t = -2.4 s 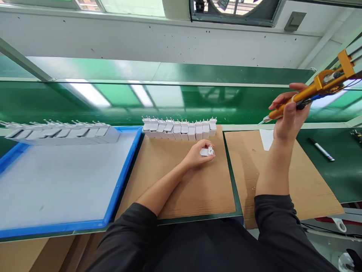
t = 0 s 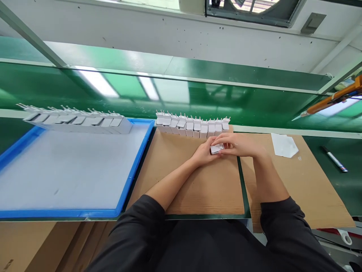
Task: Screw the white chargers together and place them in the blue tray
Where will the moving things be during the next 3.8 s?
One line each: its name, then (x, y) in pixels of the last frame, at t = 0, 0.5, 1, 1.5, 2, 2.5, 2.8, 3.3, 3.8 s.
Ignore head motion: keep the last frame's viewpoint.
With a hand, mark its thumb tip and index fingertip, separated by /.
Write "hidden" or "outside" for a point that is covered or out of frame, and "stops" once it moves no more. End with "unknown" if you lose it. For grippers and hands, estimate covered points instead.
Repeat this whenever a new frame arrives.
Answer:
left hand: (222, 155)/(219, 141) (222, 154)/(219, 140) (223, 154)/(219, 141) (223, 154)/(219, 141) (222, 154)/(219, 142) (222, 153)/(218, 142) (220, 151)/(213, 143) (221, 153)/(215, 148) (221, 153)/(214, 148)
right hand: (220, 151)/(212, 148) (222, 151)/(216, 151) (221, 148)/(215, 150) (223, 148)/(214, 152) (221, 149)/(214, 149) (218, 148)/(214, 149) (216, 142)/(216, 143) (217, 146)/(218, 147) (221, 148)/(220, 145)

